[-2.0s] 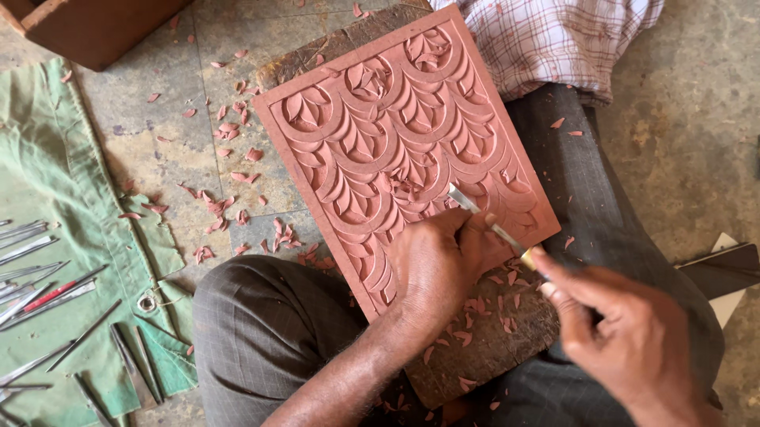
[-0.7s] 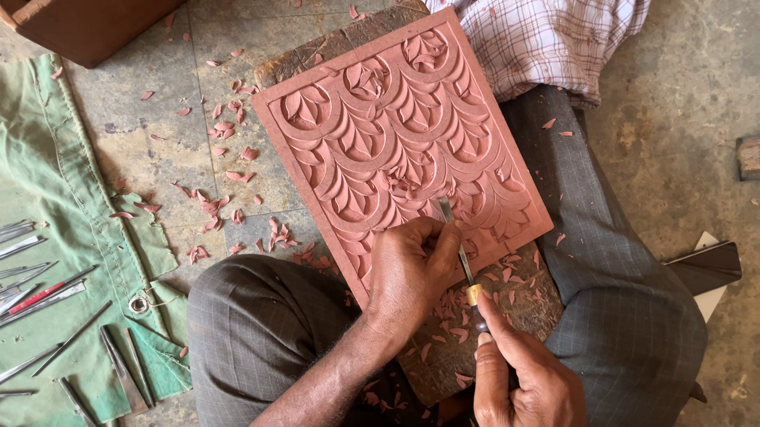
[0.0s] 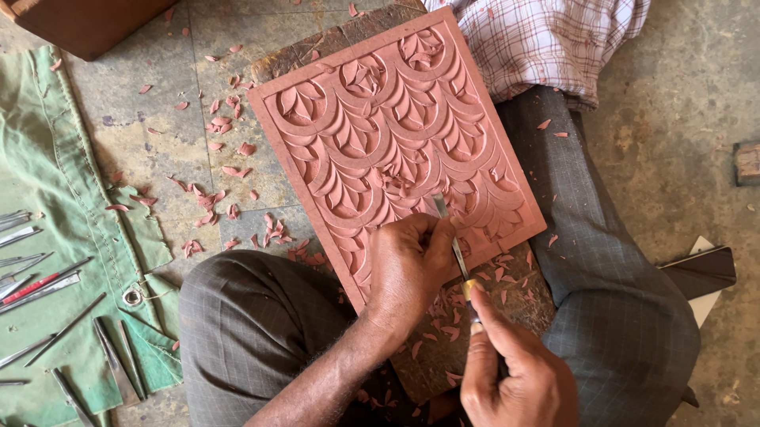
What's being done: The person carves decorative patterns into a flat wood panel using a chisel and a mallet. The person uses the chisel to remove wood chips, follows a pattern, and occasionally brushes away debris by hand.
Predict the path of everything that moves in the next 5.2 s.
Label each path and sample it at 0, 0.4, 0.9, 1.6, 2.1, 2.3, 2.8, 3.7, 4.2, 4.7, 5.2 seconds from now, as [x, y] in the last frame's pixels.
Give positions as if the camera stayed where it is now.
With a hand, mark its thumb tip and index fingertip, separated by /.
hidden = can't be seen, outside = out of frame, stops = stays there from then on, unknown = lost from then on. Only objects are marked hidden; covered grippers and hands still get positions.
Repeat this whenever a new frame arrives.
chisel with dark handle and brass ferrule: [469, 285] [484, 274] [532, 215] [506, 265] [513, 266] [512, 263] [506, 267] [497, 275] [488, 281] [485, 278] [486, 274]
left hand: [451, 221]/[453, 235] [451, 215]/[456, 238] [472, 204]/[473, 224] [472, 243]/[453, 202] [468, 244]/[454, 209] [469, 240]/[450, 210] [463, 235]/[449, 214] [446, 230]/[431, 191] [473, 234]/[455, 246] [468, 228]/[456, 246] [466, 224]/[460, 243]
right hand: [478, 327]/[477, 285] [500, 316]/[495, 277] [569, 245]/[561, 218] [537, 299]/[526, 265] [553, 299]/[540, 267] [548, 295]/[536, 262] [537, 301]/[525, 268] [512, 323]/[513, 284] [494, 323]/[497, 285] [493, 325]/[494, 284] [498, 315]/[496, 284]

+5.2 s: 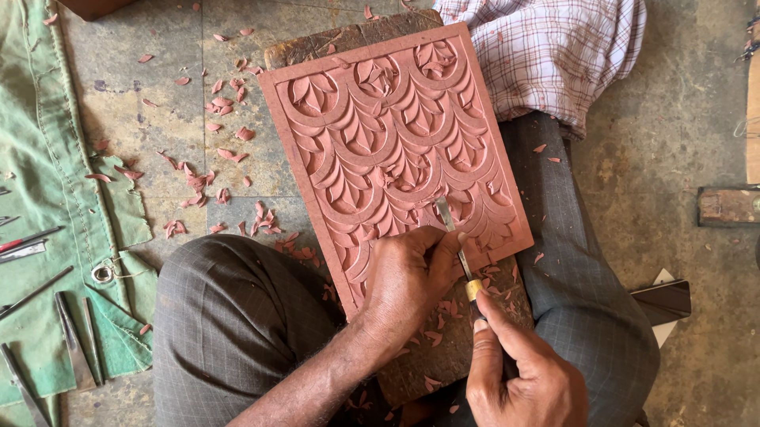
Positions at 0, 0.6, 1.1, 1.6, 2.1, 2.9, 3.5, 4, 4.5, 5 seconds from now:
chisel with dark handle and brass ferrule: [473, 286] [488, 273] [516, 219] [502, 272] [485, 277] [486, 272] [480, 272] [490, 262] [513, 225] [585, 163]
left hand: [460, 234]/[451, 252] [463, 224]/[455, 245] [474, 203]/[468, 211] [426, 230]/[378, 190] [459, 230]/[438, 253] [458, 223]/[443, 246] [455, 219]/[443, 242] [458, 212]/[452, 233] [468, 204]/[465, 205] [441, 222]/[456, 190]
right hand: [480, 327]/[481, 296] [499, 306]/[502, 278] [548, 241]/[542, 221] [520, 311]/[523, 278] [504, 311]/[502, 280] [498, 306]/[500, 273] [489, 301]/[495, 275] [501, 286]/[505, 258] [540, 242]/[534, 222] [603, 205]/[603, 173]

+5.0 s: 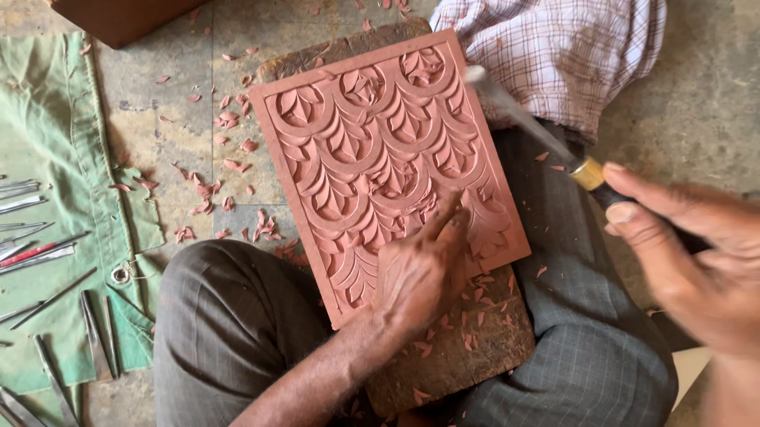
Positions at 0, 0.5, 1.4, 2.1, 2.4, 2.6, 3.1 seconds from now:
chisel with dark handle and brass ferrule: [584, 172] [514, 255] [514, 239] [517, 168] [475, 145] [544, 189] [615, 383]
left hand: [449, 238]/[462, 204] [471, 240]/[455, 200] [470, 245]/[464, 205] [485, 272]/[445, 180] [492, 301]/[496, 274] [445, 310]/[456, 288] [423, 315]/[400, 239]
right hand: [608, 216]/[605, 182] [533, 288]/[535, 256] [537, 273]/[533, 242] [560, 175]/[553, 168] [538, 169]/[517, 136] [587, 227]/[600, 174] [639, 412]/[593, 339]

